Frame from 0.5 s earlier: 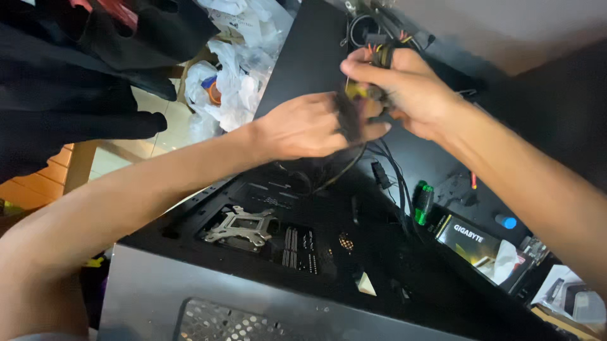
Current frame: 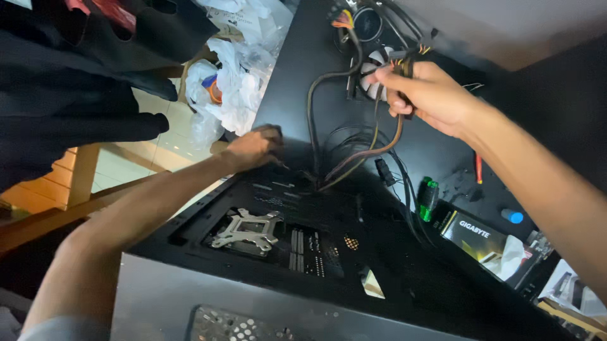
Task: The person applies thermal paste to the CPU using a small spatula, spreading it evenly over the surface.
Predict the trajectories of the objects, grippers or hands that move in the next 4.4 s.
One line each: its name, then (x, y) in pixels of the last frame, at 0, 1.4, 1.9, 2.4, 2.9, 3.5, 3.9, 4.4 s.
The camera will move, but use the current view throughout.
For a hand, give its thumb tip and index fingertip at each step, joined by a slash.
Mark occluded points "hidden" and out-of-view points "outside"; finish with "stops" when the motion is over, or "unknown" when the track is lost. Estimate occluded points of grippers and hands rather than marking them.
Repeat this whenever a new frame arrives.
bundle of black power cables: (398, 118) (386, 121) (455, 171) (441, 186) (443, 183) (430, 182) (450, 187) (459, 219)
left hand: (280, 167)/(286, 153) (286, 145)/(282, 143) (474, 194)/(467, 188) (507, 191)/(507, 183) (461, 182)/(463, 179) (534, 201)/(533, 190) (401, 126)/(386, 111) outside/(338, 271)
right hand: (378, 77)/(368, 94) (380, 122)/(386, 124) (429, 171)/(433, 172) (426, 175)/(434, 175) (443, 170)/(436, 176) (430, 175)/(430, 173) (443, 179)/(432, 196) (454, 245)/(424, 235)

